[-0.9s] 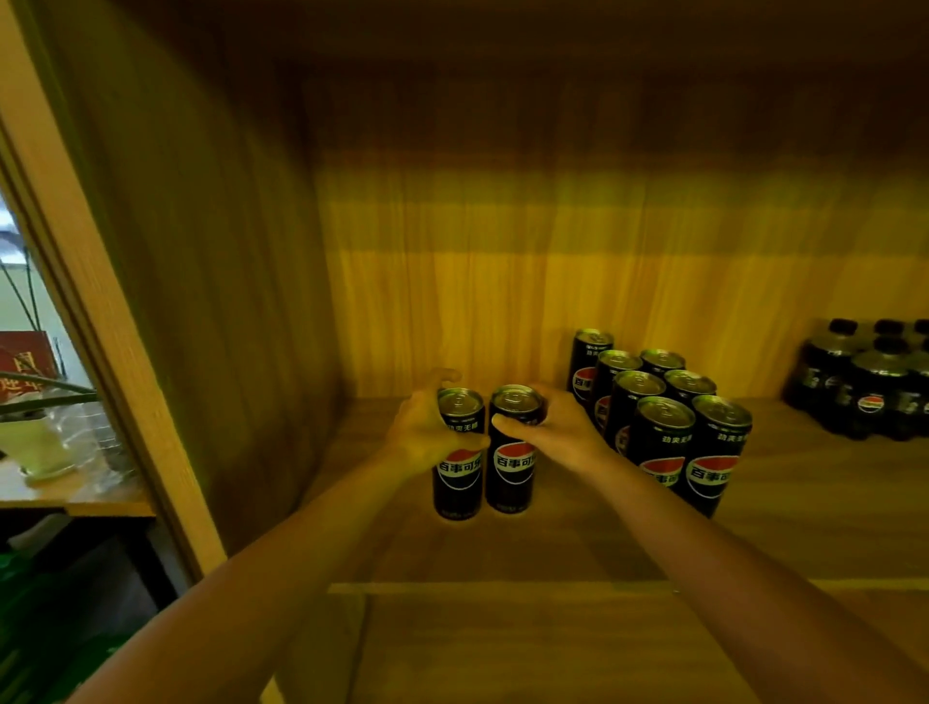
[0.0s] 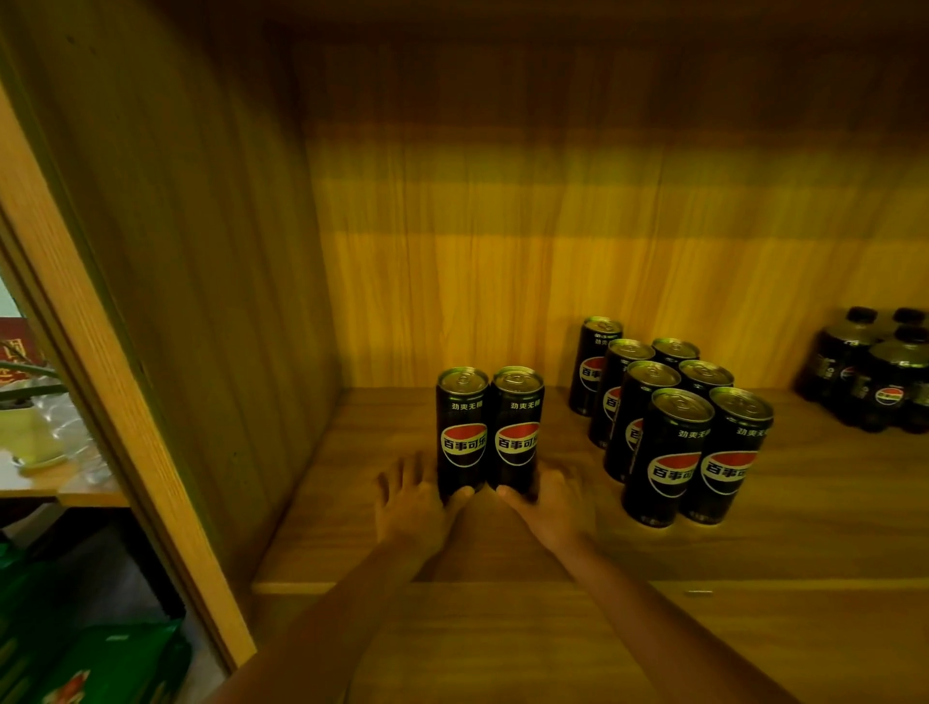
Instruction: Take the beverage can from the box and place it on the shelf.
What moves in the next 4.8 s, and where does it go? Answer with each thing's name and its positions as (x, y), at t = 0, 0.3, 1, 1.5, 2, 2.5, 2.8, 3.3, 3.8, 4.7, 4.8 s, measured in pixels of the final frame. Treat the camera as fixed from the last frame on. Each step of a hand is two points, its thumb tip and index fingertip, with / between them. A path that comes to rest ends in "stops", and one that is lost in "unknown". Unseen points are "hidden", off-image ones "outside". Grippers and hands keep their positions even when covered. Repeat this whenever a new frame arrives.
black Pepsi can: (462, 433) (463, 425) (463, 395) stops
black Pepsi can: (514, 431) (513, 424) (515, 394) stops
left hand: (468, 482)/(431, 444) (465, 473)/(430, 436) (459, 468)/(416, 429) (416, 544)/(368, 452) outside/(168, 703) outside outside outside outside outside outside
right hand: (494, 484)/(520, 481) (496, 476)/(523, 478) (491, 488)/(523, 450) (502, 556)/(542, 444) outside outside outside outside outside outside outside

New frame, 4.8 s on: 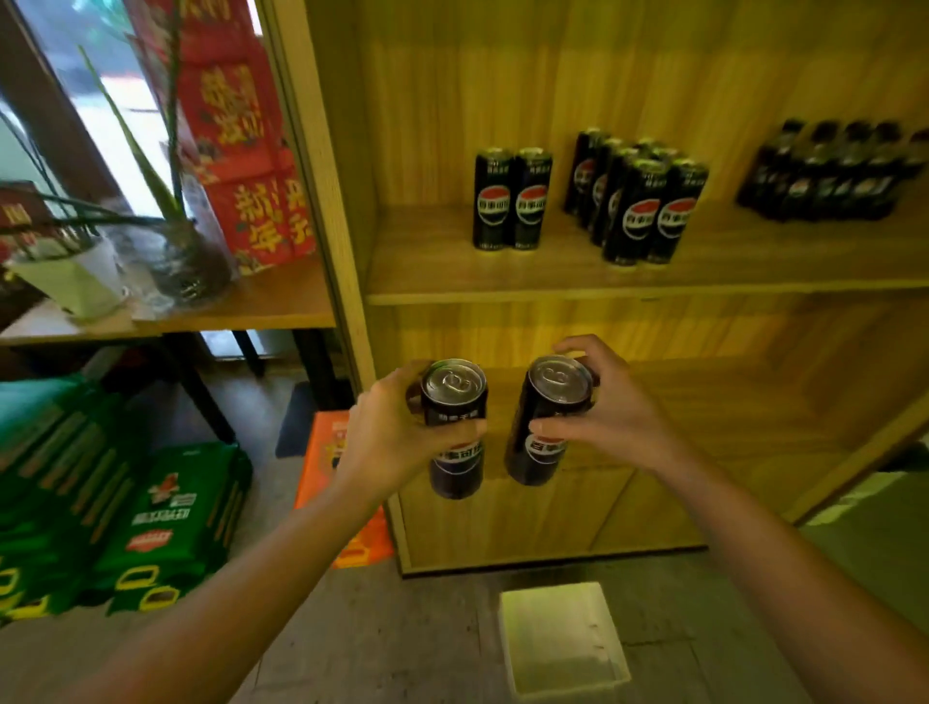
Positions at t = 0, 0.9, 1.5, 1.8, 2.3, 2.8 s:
black Pepsi can: (456, 427) (499, 211) (505, 214) (506, 213) (496, 226) (497, 223)
black Pepsi can: (547, 420) (560, 215) (549, 215) (544, 213) (537, 227) (537, 224)
left hand: (483, 429)/(450, 370) (519, 196)/(488, 170) (520, 205)/(497, 182) (527, 200)/(485, 181) (507, 262)/(475, 243) (509, 260)/(475, 243)
right hand: (531, 433)/(550, 354) (541, 203)/(558, 168) (533, 203)/(548, 174) (524, 203)/(562, 164) (529, 259)/(551, 249) (525, 257)/(552, 251)

